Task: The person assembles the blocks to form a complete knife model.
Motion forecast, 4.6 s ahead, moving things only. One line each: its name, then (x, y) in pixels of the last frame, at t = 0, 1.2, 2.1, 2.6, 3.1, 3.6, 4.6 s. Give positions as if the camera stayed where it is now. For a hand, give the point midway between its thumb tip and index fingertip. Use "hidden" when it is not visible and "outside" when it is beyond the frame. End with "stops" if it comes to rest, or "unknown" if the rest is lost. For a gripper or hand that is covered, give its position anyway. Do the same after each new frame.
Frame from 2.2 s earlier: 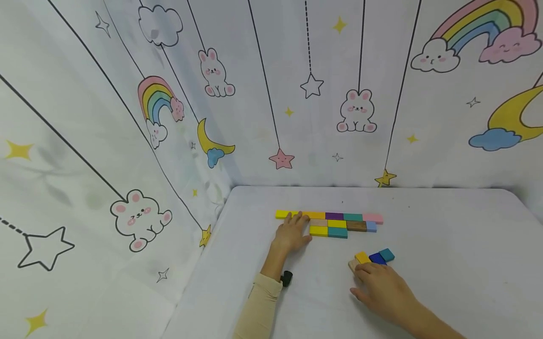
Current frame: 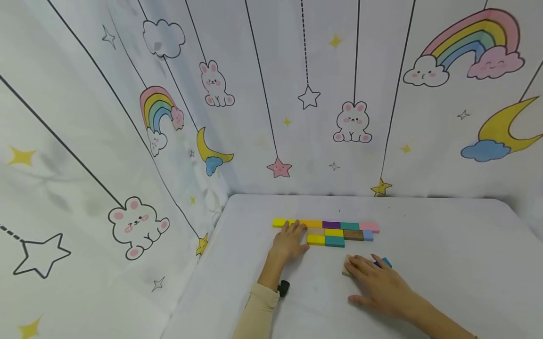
light natural wood block: (348, 266) (354, 264) (357, 256) (356, 252) (354, 249) (354, 245) (353, 242)
right hand: (349, 283) (348, 286) (349, 276) (346, 272) (345, 268) (343, 264) (346, 255)

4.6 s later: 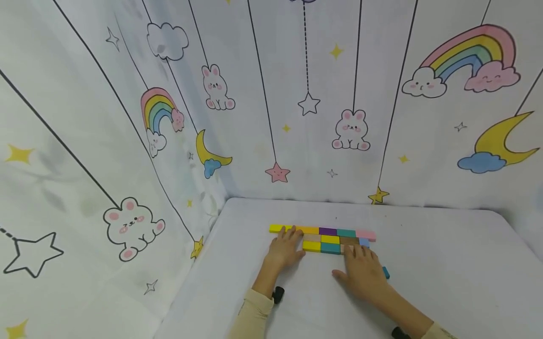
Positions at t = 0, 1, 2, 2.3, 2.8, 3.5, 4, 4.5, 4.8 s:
orange-yellow rectangular block: hidden (363, 285) (352, 280) (347, 278) (339, 275) (331, 272) (323, 266) (317, 262) (314, 259)
right hand: (342, 262) (367, 301) (357, 304) (353, 302) (345, 302) (334, 298) (326, 292) (319, 286) (315, 284)

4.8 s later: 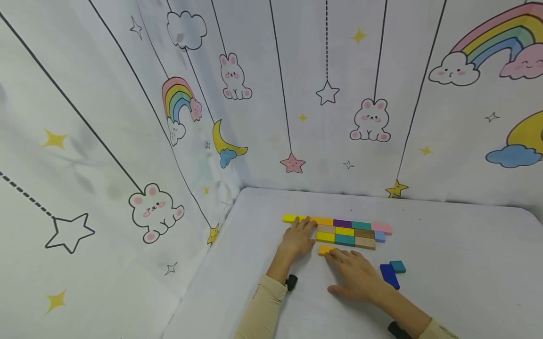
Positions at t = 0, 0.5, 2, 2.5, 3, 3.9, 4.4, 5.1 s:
dark blue rectangular block: (389, 276) (389, 276) (389, 276) (389, 276) (390, 276) (392, 277) (390, 277) (377, 270)
right hand: (329, 275) (325, 271) (323, 267) (324, 264) (346, 265) (390, 285) (394, 291) (380, 287)

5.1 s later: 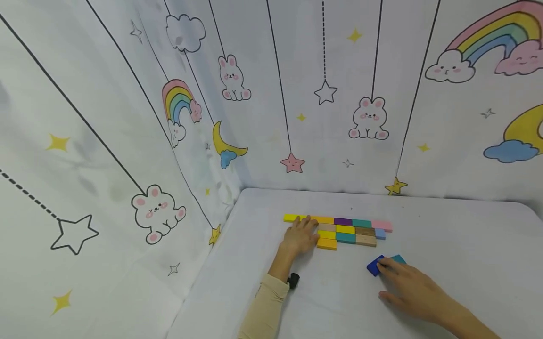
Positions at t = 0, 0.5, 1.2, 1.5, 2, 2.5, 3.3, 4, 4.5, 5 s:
dark blue rectangular block: (378, 266) (369, 261) (357, 256) (354, 253) (350, 249) (346, 246) stops
right hand: (381, 283) (373, 283) (356, 277) (350, 274) unknown

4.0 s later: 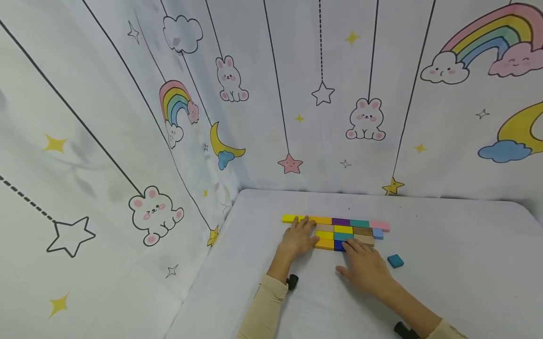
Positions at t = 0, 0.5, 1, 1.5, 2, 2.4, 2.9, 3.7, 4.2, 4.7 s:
small teal square block: (395, 261) (395, 261) (395, 261) (392, 260) (383, 259) (375, 257) (368, 253) (361, 248) stops
right hand: (343, 259) (375, 264) (394, 273) (392, 277) (386, 275) (380, 274) (373, 270) (367, 267) (363, 266) (362, 266)

